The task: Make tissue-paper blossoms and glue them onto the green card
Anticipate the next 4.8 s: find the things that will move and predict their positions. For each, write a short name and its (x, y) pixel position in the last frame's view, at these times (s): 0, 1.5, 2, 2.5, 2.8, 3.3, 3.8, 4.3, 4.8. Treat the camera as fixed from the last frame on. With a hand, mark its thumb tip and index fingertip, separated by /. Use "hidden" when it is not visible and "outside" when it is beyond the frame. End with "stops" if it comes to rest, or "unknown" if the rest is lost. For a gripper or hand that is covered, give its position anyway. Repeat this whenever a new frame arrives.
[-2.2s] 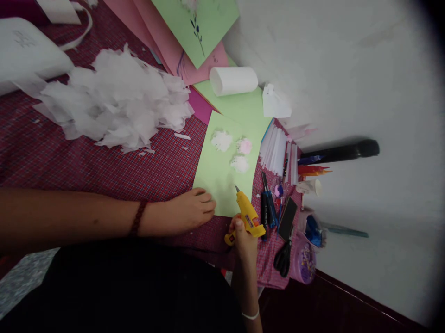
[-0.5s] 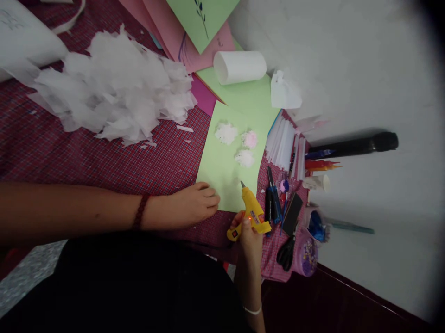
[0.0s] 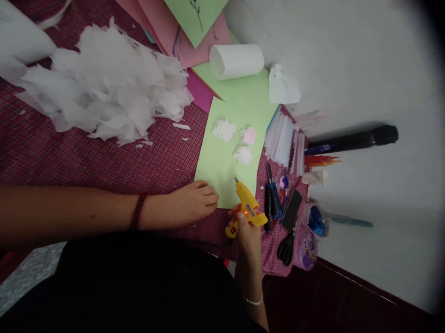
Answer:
yellow hot glue gun: (249, 204) (265, 211) (241, 158) (226, 137) (226, 137) (221, 143) (222, 144) (228, 148) (225, 142)
translucent glue stick: hidden hidden hidden hidden hidden hidden (304, 148) (297, 159) (247, 193)
left hand: (208, 212)/(213, 210) (227, 236)/(235, 227) (221, 181)/(207, 177) (217, 163)/(200, 162) (218, 165)/(200, 164) (215, 167)/(199, 166) (215, 170)/(199, 168) (216, 170)/(202, 170) (218, 165)/(204, 167)
right hand: (238, 210)/(235, 210) (259, 222)/(244, 208) (290, 165)/(286, 162) unknown

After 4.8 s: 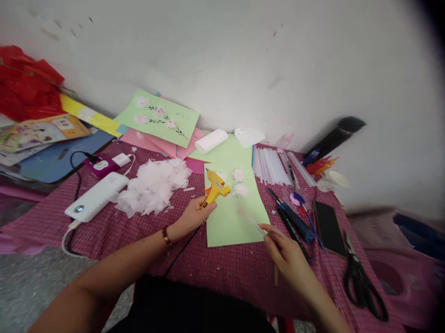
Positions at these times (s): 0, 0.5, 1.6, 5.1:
yellow hot glue gun: (216, 188) (218, 189) (228, 203) (71, 201)
translucent glue stick: (251, 220) (254, 222) (244, 223) (46, 246)
left hand: (217, 204)/(210, 210) (218, 207)/(211, 212) (219, 220)/(214, 221) (234, 254)/(235, 254)
right hand: (266, 237)/(256, 232) (270, 236)/(260, 232) (245, 228)/(244, 236) (291, 257)/(282, 243)

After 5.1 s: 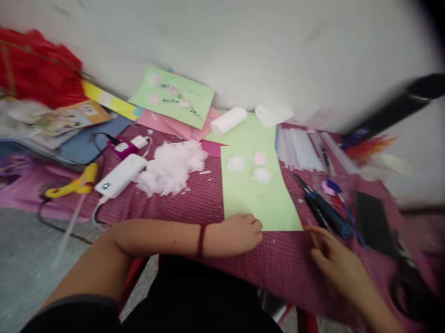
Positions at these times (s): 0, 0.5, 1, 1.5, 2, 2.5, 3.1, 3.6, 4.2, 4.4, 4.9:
pointed wooden stick: hidden hidden (307, 188) (288, 191) (280, 194) (274, 199) (267, 198) (275, 194) (275, 195) (268, 195) (286, 200)
narrow white tissue scrap: hidden hidden (207, 170) (255, 197) (258, 204) (254, 205) (251, 207) (255, 207) (253, 210) (252, 211) (208, 216)
left hand: (250, 238)/(250, 238) (183, 174)/(183, 178) (205, 169)/(202, 173) (253, 200)/(252, 201) (257, 204)/(255, 201) (258, 210)/(252, 207) (255, 215)/(259, 196) (253, 208)/(254, 209) (250, 209)/(252, 211) (252, 210)/(252, 213) (196, 175)/(194, 178)

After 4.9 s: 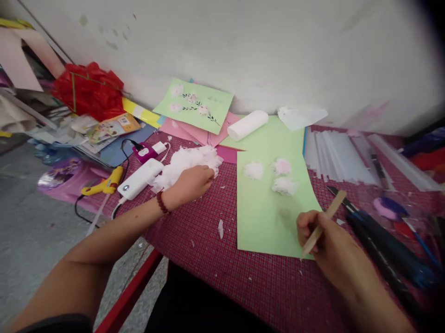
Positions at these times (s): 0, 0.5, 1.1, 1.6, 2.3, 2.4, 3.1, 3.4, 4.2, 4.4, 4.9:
pointed wooden stick: (324, 223) (328, 219) (319, 232) (320, 230) (334, 228) (335, 228) (378, 217) (362, 204) (337, 204) (334, 205) (330, 205)
small white tissue square: hidden (218, 172) (283, 228) (282, 222) (291, 222) (291, 222) (281, 193) (285, 196) (288, 204) stops
small white tissue square: hidden hidden hidden (270, 215) (231, 209) (215, 199) (212, 195) stops
left hand: (210, 183)/(209, 186) (214, 172)/(212, 176) (285, 223)/(277, 226) (277, 222)/(271, 222) (234, 203)/(228, 209) (226, 195)/(228, 192) (275, 191)/(273, 195) (279, 194)/(280, 197) (282, 210)/(278, 209) stops
right hand: (315, 212)/(300, 227) (320, 209)/(306, 222) (281, 227)/(287, 233) (287, 223)/(284, 226) (297, 219)/(301, 226) (298, 220)/(302, 226) (344, 212)/(338, 208) (341, 198)/(325, 199) (322, 200)/(315, 205) (317, 201)/(310, 207) (315, 201)/(308, 208)

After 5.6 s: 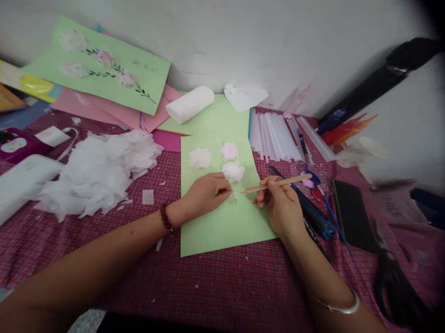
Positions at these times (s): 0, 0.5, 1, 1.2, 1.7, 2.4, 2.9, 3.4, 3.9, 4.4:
pointed wooden stick: (277, 184) (271, 185) (270, 185) (280, 187) (271, 186) (274, 186) (272, 192) (271, 192) (267, 191) (281, 190)
small white tissue square: (148, 197) (148, 197) (146, 199) (175, 179) (214, 181) (236, 197) (235, 199) (234, 196) (232, 194) (239, 197)
left hand: (226, 192)/(228, 198) (150, 175)/(163, 172) (144, 194)/(141, 196) (170, 182)/(169, 183) (208, 180)/(210, 181) (232, 202)/(227, 203) (231, 197)/(229, 200) (228, 194)/(224, 198) (226, 197)/(223, 199) (232, 194)/(230, 197)
right hand: (265, 180)/(260, 185) (257, 184)/(253, 188) (262, 182)/(258, 187) (268, 182)/(263, 189) (260, 183)/(254, 190) (263, 181)/(258, 187) (260, 188)/(255, 195) (258, 188)/(253, 196) (256, 187)/(251, 195) (270, 185)/(264, 191)

